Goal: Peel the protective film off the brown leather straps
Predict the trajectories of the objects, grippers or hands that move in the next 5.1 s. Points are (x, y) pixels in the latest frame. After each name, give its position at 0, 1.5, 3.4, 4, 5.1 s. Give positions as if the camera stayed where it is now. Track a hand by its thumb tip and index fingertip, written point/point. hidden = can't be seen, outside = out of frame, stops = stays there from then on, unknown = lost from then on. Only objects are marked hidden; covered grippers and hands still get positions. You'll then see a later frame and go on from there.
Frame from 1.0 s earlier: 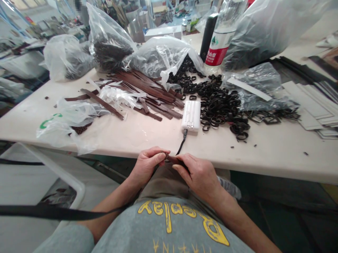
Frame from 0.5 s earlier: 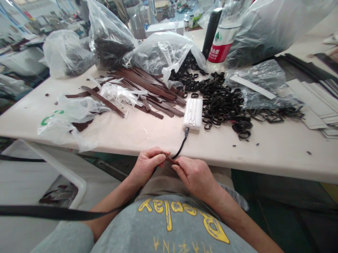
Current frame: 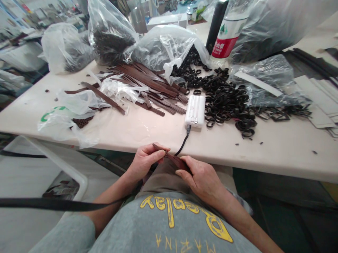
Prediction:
left hand: (164, 153)/(168, 151) (173, 166)/(176, 161) outside (145, 149)/(143, 133) (134, 128)/(135, 120)
right hand: (178, 170)/(178, 166) (182, 172)/(184, 180) (191, 161)/(192, 159) (213, 161)/(209, 162) (160, 113)/(163, 114)

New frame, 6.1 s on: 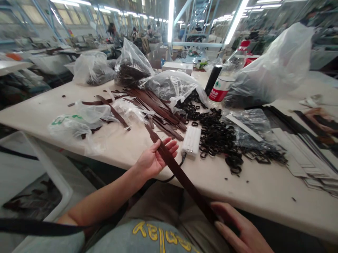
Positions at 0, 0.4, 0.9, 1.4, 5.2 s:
brown leather strap: (182, 179) (171, 167) (174, 173) (183, 190) hidden
left hand: (159, 140)/(169, 138) (161, 143)/(171, 146) (151, 142)/(158, 146) (162, 174)/(165, 173) (110, 124)/(113, 120)

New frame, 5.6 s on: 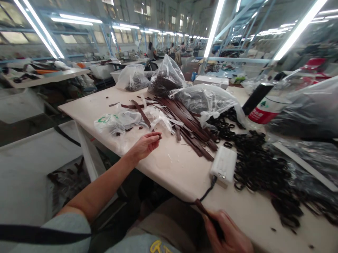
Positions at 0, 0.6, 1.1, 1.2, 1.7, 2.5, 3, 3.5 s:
brown leather strap: (210, 218) (210, 207) (207, 205) (206, 207) (208, 215) (195, 208) (194, 213) (191, 209)
small dark strap loop: (160, 136) (197, 192) (200, 195) (200, 196) (203, 207) (201, 215) hidden hidden
left hand: (160, 138)/(160, 135) (198, 189)/(197, 187) (201, 202)/(199, 192) (201, 202)/(197, 193) (205, 217)/(200, 206) (201, 224)/(196, 211) (193, 212)/(190, 201) (203, 234)/(198, 219)
right hand: (206, 218)/(201, 212) (215, 210)/(209, 212) (214, 212)/(208, 215) (214, 214)/(207, 218) (204, 215)/(201, 215) (196, 218)/(194, 228) (202, 230)/(200, 240) (196, 224)/(195, 228)

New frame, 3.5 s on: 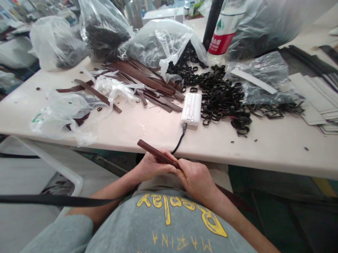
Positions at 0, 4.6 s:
left hand: (178, 172)/(175, 163) (140, 116)/(142, 121)
right hand: (175, 167)/(176, 170) (180, 170)/(182, 179)

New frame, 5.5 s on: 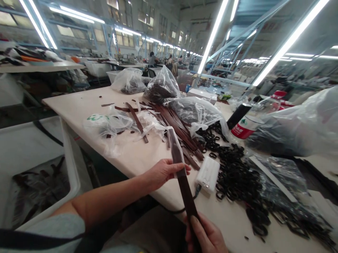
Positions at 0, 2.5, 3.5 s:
brown leather strap: (185, 191) (172, 181) (183, 209)
clear plastic film sleeve: (176, 151) (178, 197) (194, 234)
left hand: (189, 169)/(190, 174) (176, 176)/(176, 174) (168, 176)/(172, 176)

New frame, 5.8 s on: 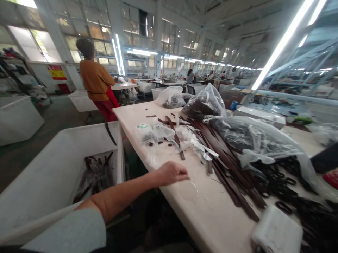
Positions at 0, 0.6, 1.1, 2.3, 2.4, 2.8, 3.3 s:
small dark strap loop: hidden hidden (207, 205) outside outside outside outside
left hand: (190, 181)/(188, 184) (172, 145)/(174, 146) (208, 210)/(207, 202) outside/(217, 249) outside outside outside/(209, 252)

